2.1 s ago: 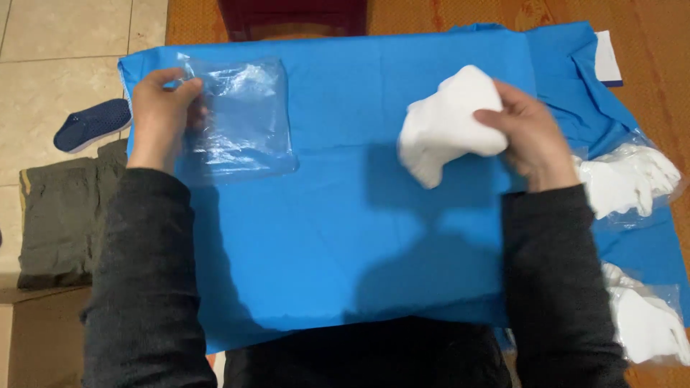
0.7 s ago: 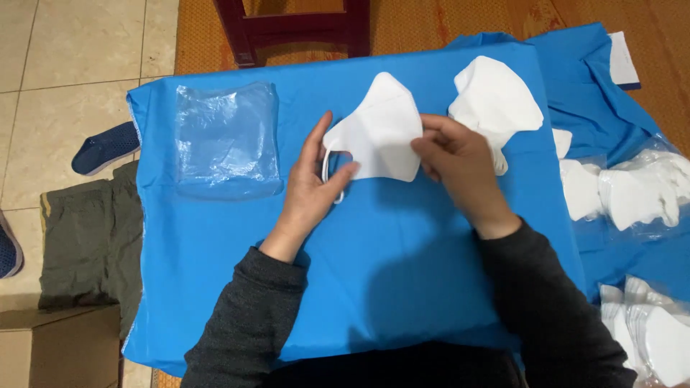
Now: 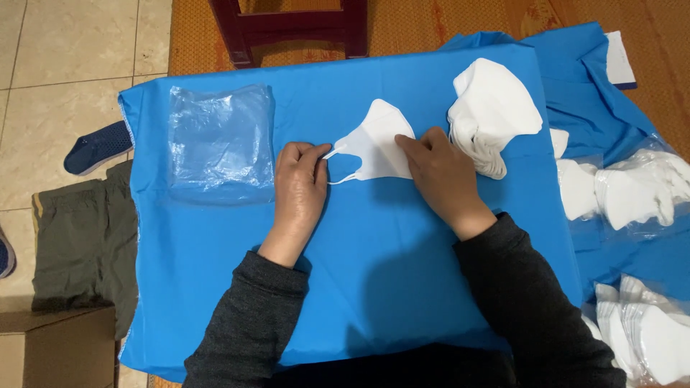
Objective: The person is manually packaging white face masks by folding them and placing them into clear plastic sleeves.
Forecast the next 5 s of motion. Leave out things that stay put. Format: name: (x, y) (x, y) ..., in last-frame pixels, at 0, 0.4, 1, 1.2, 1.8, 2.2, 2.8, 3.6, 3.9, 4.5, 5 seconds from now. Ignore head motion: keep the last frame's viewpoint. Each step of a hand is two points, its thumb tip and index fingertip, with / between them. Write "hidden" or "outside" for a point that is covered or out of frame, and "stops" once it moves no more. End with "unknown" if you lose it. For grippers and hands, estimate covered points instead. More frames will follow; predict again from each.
white face mask: (498, 99) (498, 99) (497, 97) (495, 96) (387, 127) (382, 140) (377, 143) (383, 144) stops
left hand: (320, 161)/(329, 149) (332, 156)/(331, 145) (330, 159)/(331, 142) (330, 158)/(329, 142) (341, 165)/(321, 122) (330, 166)/(334, 144) (328, 162)/(328, 147) (336, 161)/(325, 138) stops
right hand: (411, 150)/(400, 141) (492, 114)/(497, 97) (502, 121)/(539, 88) (524, 114)/(535, 97) (425, 148)/(430, 109) (418, 150)/(415, 123) (410, 155)/(405, 143) (507, 121)/(535, 91) (505, 125)/(540, 88) (505, 125)/(537, 89) (506, 127)/(532, 81)

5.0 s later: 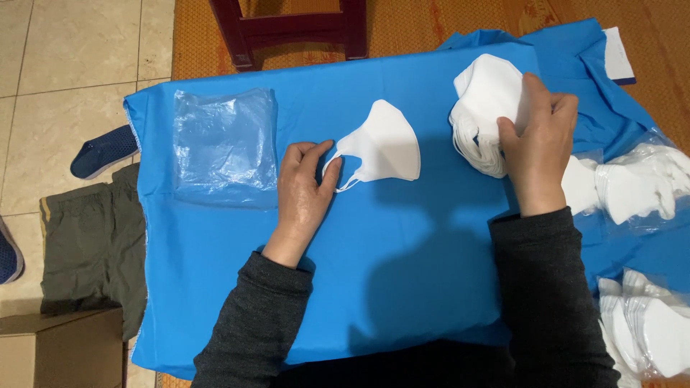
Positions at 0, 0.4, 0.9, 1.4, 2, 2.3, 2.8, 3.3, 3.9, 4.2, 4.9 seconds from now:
white face mask: (494, 96) (494, 103) (392, 134) (382, 141) (384, 144) (384, 144) (384, 144) (384, 144) (384, 144) hidden hidden
white face mask: hidden hidden (497, 100) (497, 100) (497, 100) (497, 100) (497, 97) (495, 97) (500, 91) (421, 125) (380, 143)
left hand: (338, 160)/(328, 139) (337, 161)/(328, 141) (361, 175)/(337, 123) (331, 165)/(333, 143) (338, 166)/(332, 145) (335, 158)/(330, 140) (332, 158)/(331, 141) (332, 158)/(331, 142) (333, 158)/(331, 140) (354, 175)/(332, 120) (331, 164)/(335, 144)
right hand: (505, 123)/(529, 78) (535, 101)/(534, 99) (430, 149)/(434, 121) (418, 147)/(409, 125) (435, 142)/(427, 123) (512, 116)/(546, 79) (509, 121)/(539, 94) (509, 121)/(534, 85) (538, 103)/(539, 101) (472, 128)/(477, 118) (415, 151)/(406, 129)

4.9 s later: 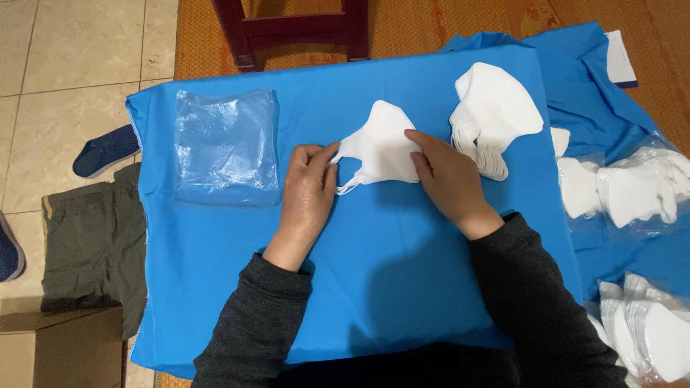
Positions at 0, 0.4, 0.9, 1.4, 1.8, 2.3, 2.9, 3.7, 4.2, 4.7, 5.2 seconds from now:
white face mask: (499, 103) (499, 103) (499, 103) (499, 103) (499, 103) (496, 98) (503, 98) (386, 132) (381, 139) stops
left hand: (332, 165)/(337, 145) (335, 173)/(336, 149) (333, 167)/(338, 147) (334, 167)/(337, 147) (343, 164)/(336, 142) (343, 164)/(335, 142) (341, 163)/(333, 141) (331, 160)/(326, 130) (338, 163)/(333, 146) (337, 164)/(333, 145) (340, 160)/(330, 139)
right hand: (416, 153)/(407, 130) (408, 162)/(406, 144) (399, 174)/(409, 139) (414, 159)/(419, 134) (505, 123)/(544, 87) (498, 127)/(537, 91) (545, 103)/(544, 104) (424, 144)/(425, 116) (415, 148)/(406, 128) (418, 152)/(413, 141) (506, 122)/(549, 83)

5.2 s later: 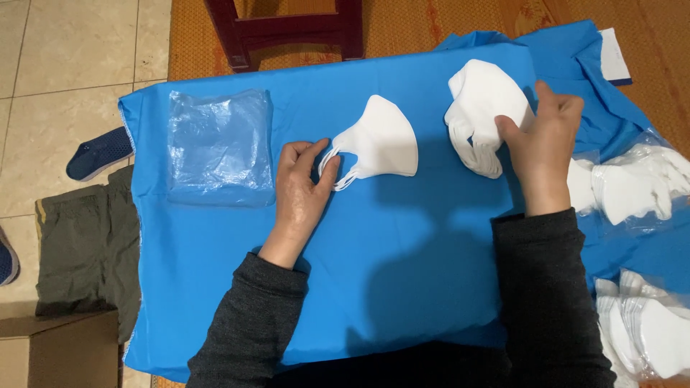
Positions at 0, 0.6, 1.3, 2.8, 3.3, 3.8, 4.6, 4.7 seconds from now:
white face mask: (491, 101) (491, 97) (493, 98) (377, 139) stops
white face mask: hidden hidden hidden (492, 102) (492, 102) (492, 102) (492, 93) (486, 86)
right hand: (501, 120)/(544, 81) (497, 126)/(533, 93) (532, 102)/(534, 95) (412, 153)/(401, 135) (440, 139)/(433, 122) (505, 120)/(538, 85) (537, 99)/(538, 98) (530, 98)/(536, 100)

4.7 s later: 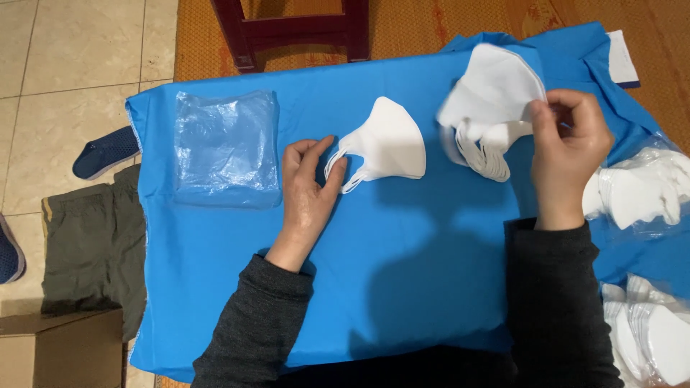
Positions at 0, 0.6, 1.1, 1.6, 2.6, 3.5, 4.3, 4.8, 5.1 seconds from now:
white face mask: (495, 88) (399, 123) (388, 135) (384, 141) stops
white face mask: hidden (501, 104) (501, 104) (501, 104) (501, 104) (497, 100) (498, 99) (500, 100) (473, 100)
right hand: (539, 100)/(545, 102) (437, 145)/(441, 127) (425, 148)/(424, 119) (418, 154)/(410, 135) (514, 124)/(544, 93) (514, 125)/(535, 87) (512, 126)/(538, 86) (536, 121)/(534, 115) (507, 122)/(510, 114)

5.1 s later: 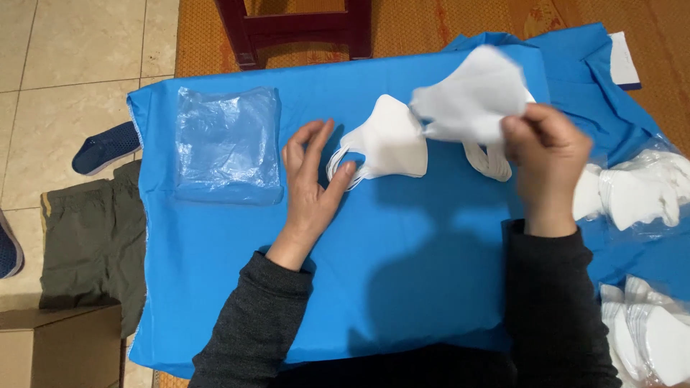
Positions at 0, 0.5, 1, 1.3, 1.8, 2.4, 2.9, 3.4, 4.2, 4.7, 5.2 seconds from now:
white face mask: (475, 98) (394, 129) (386, 137) (384, 139) (389, 139) (389, 139) (389, 139) (389, 139) (389, 139) hidden hidden
white face mask: hidden (500, 104) (500, 104) (500, 104) (500, 104) (500, 103) (497, 102) (499, 103) (417, 134) (397, 130) (389, 137)
left hand: (350, 164)/(332, 123) (332, 155)/(322, 121) (341, 163)/(337, 141) (333, 163)/(339, 146) (345, 163)/(335, 140) (342, 161)/(334, 139) (342, 161)/(334, 139) (341, 161)/(333, 139) (376, 187)/(340, 124) (337, 161)/(338, 136) (335, 162)/(339, 145)
right hand: (510, 121)/(512, 113) (433, 144)/(434, 111) (422, 151)/(410, 132) (421, 154)/(411, 140) (502, 118)/(520, 85) (513, 122)/(541, 99) (512, 123)/(535, 86) (523, 120)/(535, 105) (456, 146)/(458, 133) (435, 145)/(437, 114) (428, 149)/(421, 125)

